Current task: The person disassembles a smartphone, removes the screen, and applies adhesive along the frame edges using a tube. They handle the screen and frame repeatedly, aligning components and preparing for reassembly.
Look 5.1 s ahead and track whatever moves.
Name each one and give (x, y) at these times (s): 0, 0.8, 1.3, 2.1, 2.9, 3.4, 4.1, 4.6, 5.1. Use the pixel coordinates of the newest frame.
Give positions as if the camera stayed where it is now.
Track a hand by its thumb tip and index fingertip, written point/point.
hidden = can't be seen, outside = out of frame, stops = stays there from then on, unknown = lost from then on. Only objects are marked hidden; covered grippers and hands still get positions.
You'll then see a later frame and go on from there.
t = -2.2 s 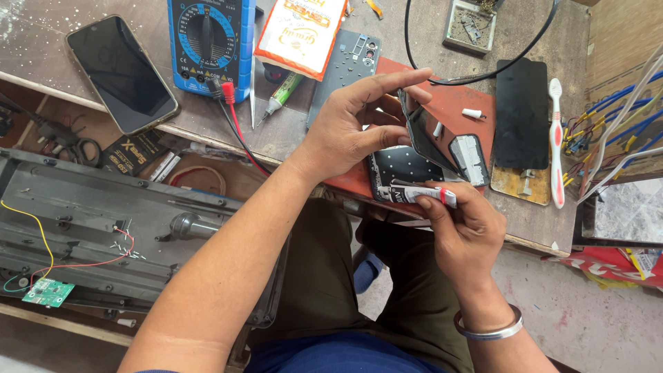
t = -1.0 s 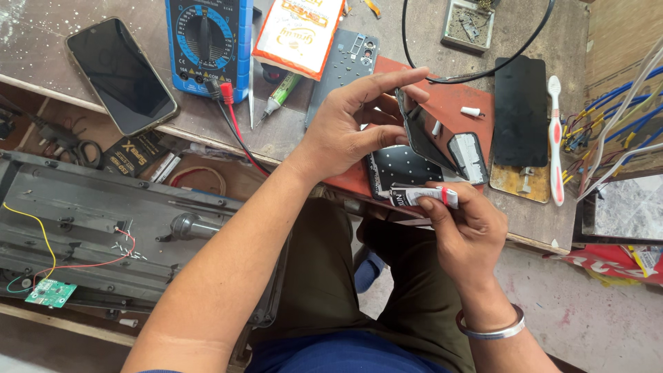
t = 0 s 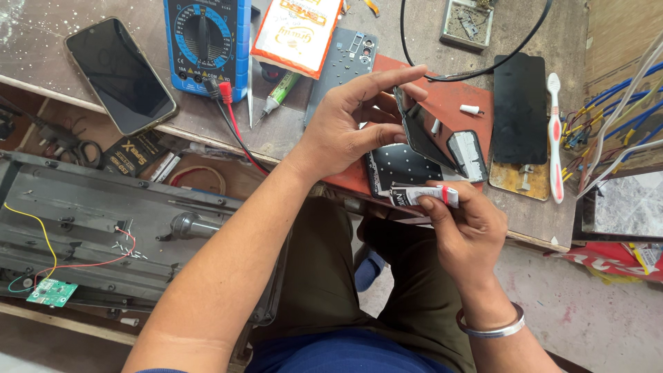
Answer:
white adhesive tube with black and red label: (424, 197) (429, 199) (428, 198) (436, 198) (443, 198) (445, 198) (451, 199) stops
right hand: (425, 196)/(430, 187) (431, 199)/(436, 187) (430, 198)/(435, 187) (437, 199)/(442, 187) (443, 199)/(451, 188) (445, 199)/(452, 189) (453, 199)/(457, 188) (456, 199)/(463, 188) (455, 202)/(465, 188)

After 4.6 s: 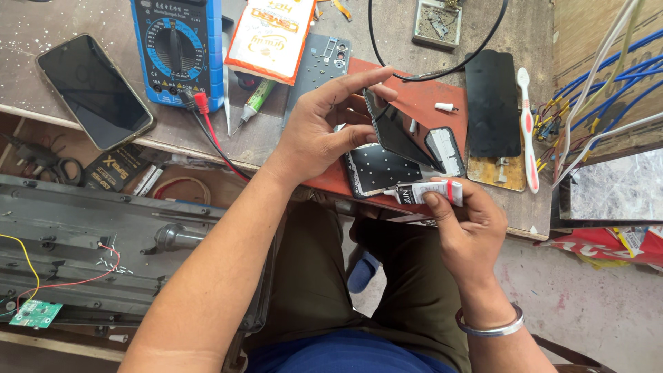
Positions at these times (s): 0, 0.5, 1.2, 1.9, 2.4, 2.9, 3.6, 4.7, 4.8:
white adhesive tube with black and red label: (429, 193) (429, 193) (435, 193) (443, 194) (448, 195) (451, 195) (459, 196) (469, 197) (470, 196)
glossy black phone screen panel: (397, 130) (397, 130) (398, 131) (400, 133) (401, 135) (402, 136) (406, 138) stops
left hand: (380, 137)/(388, 74) (380, 139)/(388, 73) (381, 139)/(390, 72) (383, 141)/(387, 73) (382, 143)/(389, 73) (383, 143)/(389, 75) (385, 145)/(391, 77) stops
right hand: (429, 194)/(436, 182) (429, 196)/(437, 183) (436, 197)/(444, 185) (445, 197)/(452, 184) (449, 199)/(456, 188) (452, 199)/(460, 188) (461, 200)/(469, 190) (470, 200)/(477, 190) (470, 200)/(477, 190)

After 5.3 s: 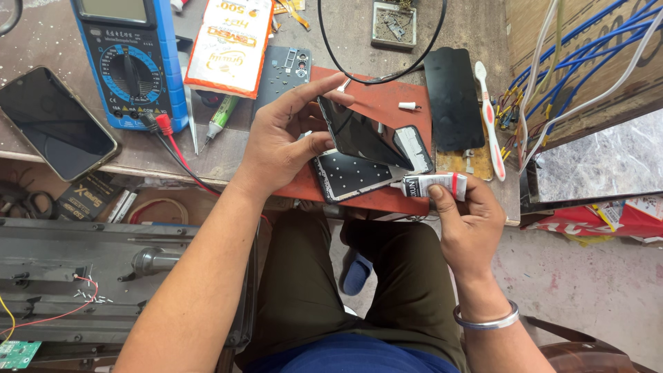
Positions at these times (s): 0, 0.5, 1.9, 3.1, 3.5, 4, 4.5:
white adhesive tube with black and red label: (433, 185) (438, 183) (453, 182) (462, 183) (466, 182) (473, 182) (477, 182)
glossy black phone screen panel: (360, 135) (361, 134) (367, 134) (371, 136) (372, 137) stops
right hand: (435, 189)/(441, 179) (440, 187)/(447, 179) (454, 185)/(462, 178) (463, 185)/(470, 177) (468, 184)/(475, 176) (474, 185)/(482, 175) (478, 186)/(485, 176)

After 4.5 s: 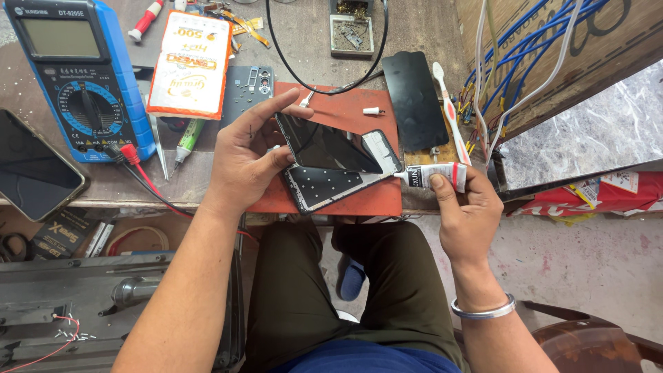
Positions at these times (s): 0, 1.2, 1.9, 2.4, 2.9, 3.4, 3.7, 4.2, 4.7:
white adhesive tube with black and red label: (435, 175) (445, 177) (450, 176) (450, 174) (450, 172) (448, 170) (447, 169) (445, 165) (443, 163)
left hand: (295, 160)/(293, 94) (300, 161)/(294, 97) (298, 163)/(294, 98) (300, 163)/(296, 99) (302, 167)/(297, 99) (303, 167)/(299, 100) (304, 169)/(299, 100) stops
right hand: (436, 178)/(442, 169) (446, 178)/(452, 170) (451, 177)/(458, 169) (451, 175)/(458, 165) (450, 172)/(456, 163) (448, 170)/(455, 163) (448, 169)/(454, 163) (447, 165)/(452, 159) (444, 164)/(451, 158)

